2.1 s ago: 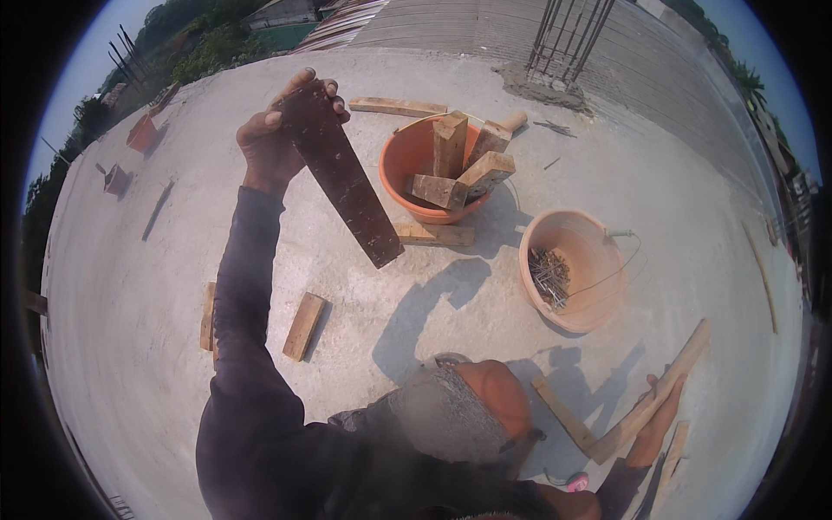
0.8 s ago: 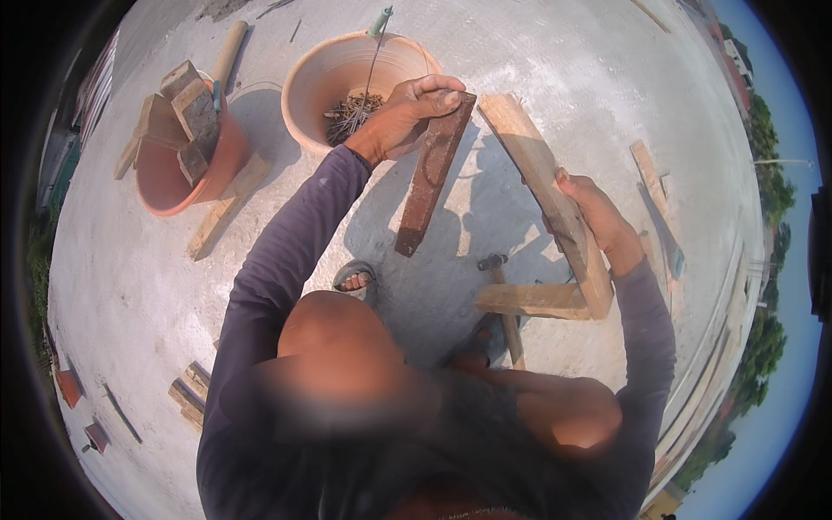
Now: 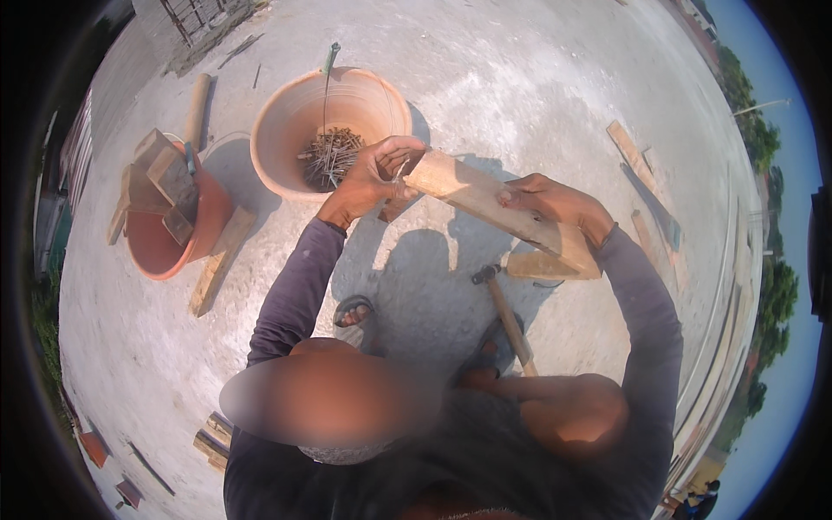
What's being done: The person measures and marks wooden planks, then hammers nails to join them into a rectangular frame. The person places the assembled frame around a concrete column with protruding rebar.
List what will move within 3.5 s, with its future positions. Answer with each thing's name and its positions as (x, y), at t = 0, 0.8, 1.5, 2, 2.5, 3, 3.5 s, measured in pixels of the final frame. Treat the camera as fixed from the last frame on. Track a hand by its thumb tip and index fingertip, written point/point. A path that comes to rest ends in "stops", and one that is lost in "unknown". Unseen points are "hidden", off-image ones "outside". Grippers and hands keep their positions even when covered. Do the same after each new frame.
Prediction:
dark reddish-brown wooden block: (400, 199) (404, 201) (408, 203) (397, 196) (411, 190) (416, 205) (423, 200)
L-shaped light wooden frame piece: (504, 211) (487, 260) (461, 270) (439, 257) (454, 250) (478, 297) (480, 282)
left hand: (414, 197)/(418, 144) (413, 217)/(401, 161) (398, 243)/(385, 202) (392, 260)/(381, 219) (394, 242)/(391, 209) (377, 222)/(380, 212) (392, 215)/(384, 208)
right hand: (498, 200)/(497, 196) (469, 246)/(467, 246) (472, 268)/(489, 276) (462, 265)/(486, 264) (469, 265)/(491, 272) (572, 216)/(593, 206) (559, 262)/(583, 248)

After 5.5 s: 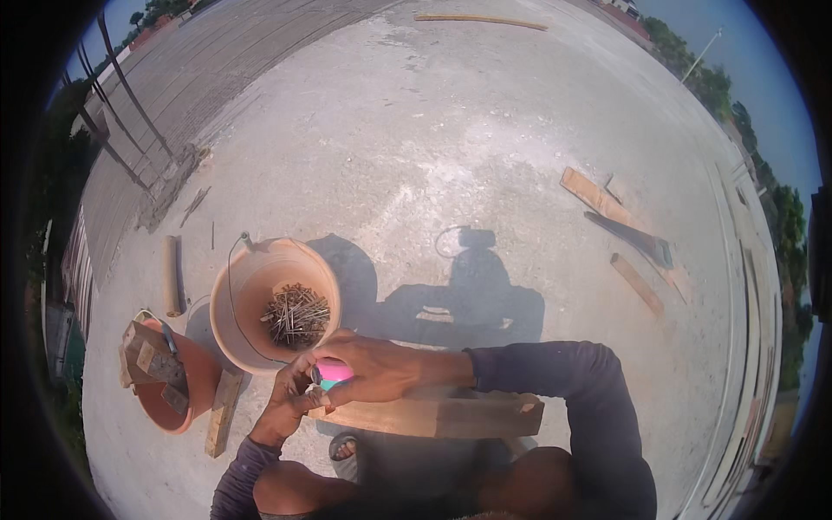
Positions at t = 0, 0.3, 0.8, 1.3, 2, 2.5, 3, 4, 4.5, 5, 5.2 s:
L-shaped light wooden frame piece: (426, 416) (433, 415) (415, 423) (417, 415) (421, 447) (416, 421) (417, 417) (417, 445) (414, 448) (423, 429) (424, 426)
pink and green tape measure: (333, 374) (332, 376) (592, 303) (630, 392) (611, 391) (620, 384) (618, 381) (598, 391) (599, 392) (609, 388) (608, 383)
left hand: (333, 392)/(333, 354) (329, 392)/(325, 357) (335, 413)/(319, 385) (326, 397)/(329, 375) (312, 397)/(313, 370) (329, 400)/(329, 377) (330, 396)/(327, 372) (303, 396)/(300, 371) (296, 392)/(294, 370) (306, 389)/(317, 382) (310, 388)/(318, 383)
right hand: (332, 407)/(313, 369) (353, 406)/(318, 368) (617, 320)/(574, 290) (651, 410)/(616, 388) (629, 402)/(598, 384) (637, 405)/(604, 380) (634, 399)/(601, 378) (620, 405)/(585, 387) (620, 410)/(585, 390) (630, 413)/(596, 390) (629, 408)/(595, 387)

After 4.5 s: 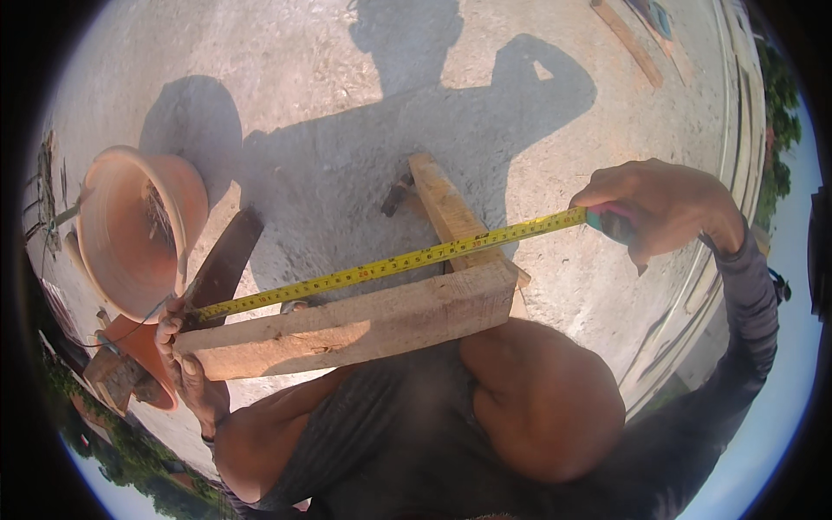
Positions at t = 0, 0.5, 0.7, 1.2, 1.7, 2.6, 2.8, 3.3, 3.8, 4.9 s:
dark reddish-brown wooden block: (222, 268) (206, 282) (190, 284) (200, 282) (193, 282) (185, 256) (187, 254) (210, 250) stops
L-shaped light wooden frame piece: (351, 330) (334, 337) (331, 337) (322, 337) (326, 317) (305, 322) (312, 322) (340, 336) (337, 342) (336, 333)
pink and green tape measure: (611, 221) (623, 209) (624, 202) (624, 209) (629, 204) (621, 178) (623, 180) (614, 213) (611, 214) (612, 203)
left hand: (180, 360)/(174, 316) (181, 357)/(195, 323) (182, 356)/(195, 325) (179, 348)/(192, 321) (175, 329)/(188, 316) (171, 321)/(176, 311) (168, 312)/(175, 307) (140, 298)/(164, 290) (137, 302)/(165, 300) (155, 307)/(167, 297)
right hand: (642, 263)/(587, 210) (650, 259)/(602, 207) (651, 254)/(601, 203) (642, 250)/(599, 207) (648, 252)/(603, 204) (643, 216)/(595, 179) (665, 234)/(602, 182) (652, 245)/(583, 202) (649, 245)/(589, 209) (647, 242)/(589, 206)

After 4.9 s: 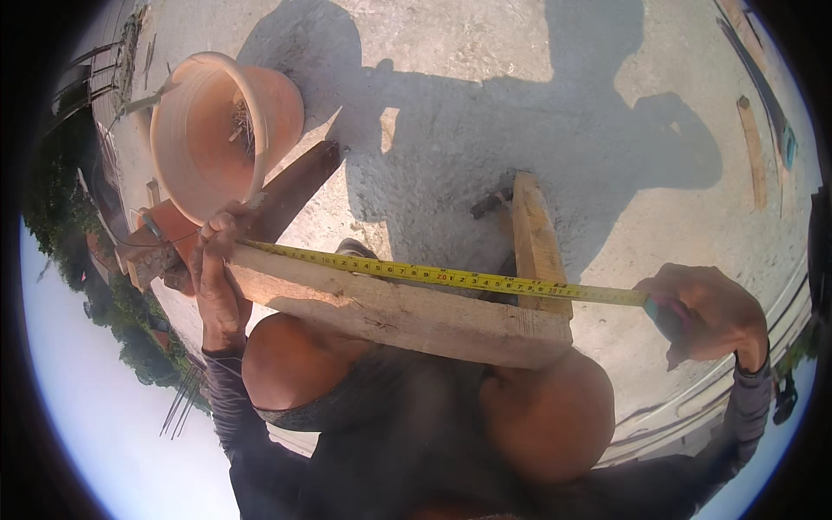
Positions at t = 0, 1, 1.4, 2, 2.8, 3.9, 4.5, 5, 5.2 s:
dark reddish-brown wooden block: (291, 192) (271, 205) (244, 201) (241, 222) (239, 249) (249, 227) (241, 235) (256, 257) (251, 255)
L-shaped light wooden frame piece: (390, 313) (388, 306) (330, 307) (307, 313) (303, 310) (284, 296) (283, 298) (291, 306) (277, 310)
pink and green tape measure: (667, 316) (681, 285) (648, 191) (594, 153) stops
left hand: (222, 230)/(237, 220) (228, 224)/(249, 222) (219, 225)/(253, 225) (208, 230)/(265, 235) (202, 231)/(255, 220) (255, 250)/(255, 224) (248, 251)/(252, 218) (282, 285)/(252, 241) (274, 286)/(246, 241)
right hand: (673, 365)/(649, 309) (671, 309)/(657, 263) (638, 219)/(649, 154) (597, 153)/(594, 95) (291, 288)/(267, 174) (287, 298)/(238, 217) (298, 297)/(234, 213) (251, 158)/(217, 135) (260, 130)/(247, 135)

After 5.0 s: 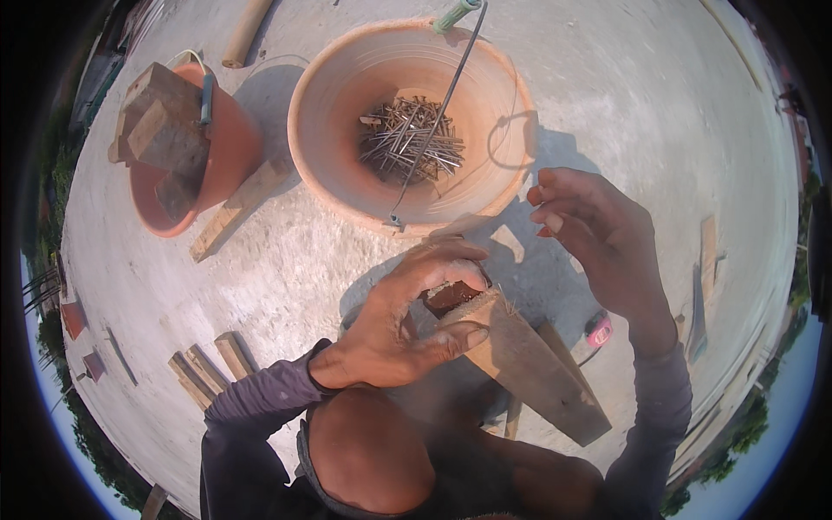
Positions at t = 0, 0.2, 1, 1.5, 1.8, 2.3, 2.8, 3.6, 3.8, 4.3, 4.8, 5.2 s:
dark reddish-brown wooden block: (450, 298) (453, 294) (466, 298) (468, 299) (467, 297) (450, 288) (441, 295) (453, 288) (446, 291) stops
L-shaped light wooden frame piece: (533, 370) (530, 371) (514, 369) (518, 372) (520, 373) (534, 376) (535, 375) (479, 325) (481, 329) (526, 391) (529, 378) (526, 377)
metal nail: hidden hidden hidden hidden (445, 125) (525, 354) (556, 358) (487, 315) (485, 302) (491, 309) (490, 309) (493, 300)
left hand: (471, 343)/(480, 285) (476, 342)/(482, 282) (484, 341)/(489, 282) (484, 337)/(490, 281) (484, 333)/(489, 277) (476, 320)/(472, 281) (479, 318)/(477, 286) (474, 305)/(472, 285) (481, 307)/(480, 286) stops
right hand: (550, 228)/(538, 175) (466, 168)/(447, 157) (395, 146)/(380, 136) (453, 117)/(433, 106) (452, 119)/(442, 105) (554, 361)/(540, 349) (559, 361)/(547, 340) (503, 333)/(488, 320) (496, 332)/(491, 320) (520, 320)/(512, 312) (507, 287)/(508, 288) (515, 288)/(513, 294)

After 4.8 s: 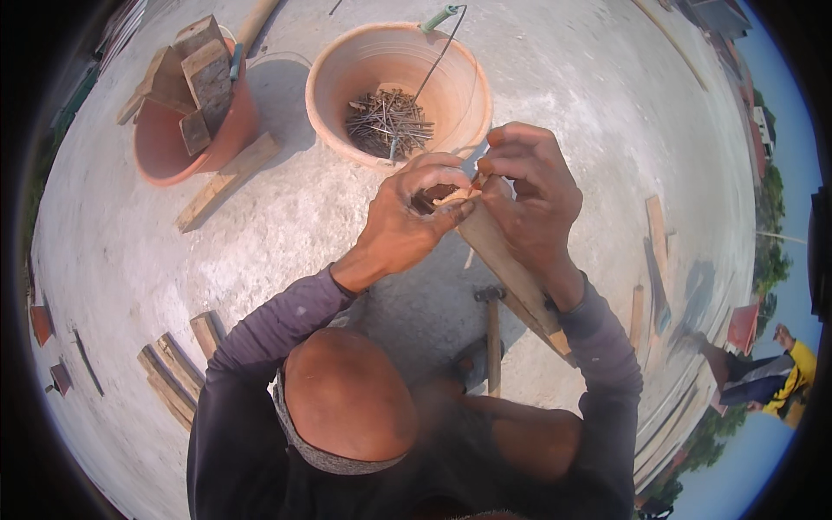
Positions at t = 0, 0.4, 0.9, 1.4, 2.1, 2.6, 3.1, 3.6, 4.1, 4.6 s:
L-shaped light wooden frame piece: (511, 269) (509, 270) (516, 291) (528, 280) (531, 282) (533, 277) (535, 282) (535, 282) (534, 283) (532, 276)
wooden-handled ball-peen hammer: (493, 338) (493, 338) (493, 338) (493, 338) (489, 334) (493, 381) (623, 236) (531, 208) (537, 218) (539, 184)
left hand: (466, 211)/(469, 188) (463, 213)/(470, 188) (455, 201)/(465, 179) (467, 201)/(470, 190) (465, 193)/(462, 180) (470, 192)/(466, 180) (468, 192)/(464, 179) (465, 194)/(465, 181) (466, 196)/(466, 183) (469, 190)/(458, 164)
right hand: (483, 177)/(485, 163) (488, 184)/(489, 170) (486, 195)/(484, 186) (491, 387)/(485, 373) (485, 368)/(502, 356) (524, 405)/(529, 389) (597, 292)/(618, 247) (559, 271)/(573, 235) (554, 267)/(572, 234) (522, 259)/(546, 187)

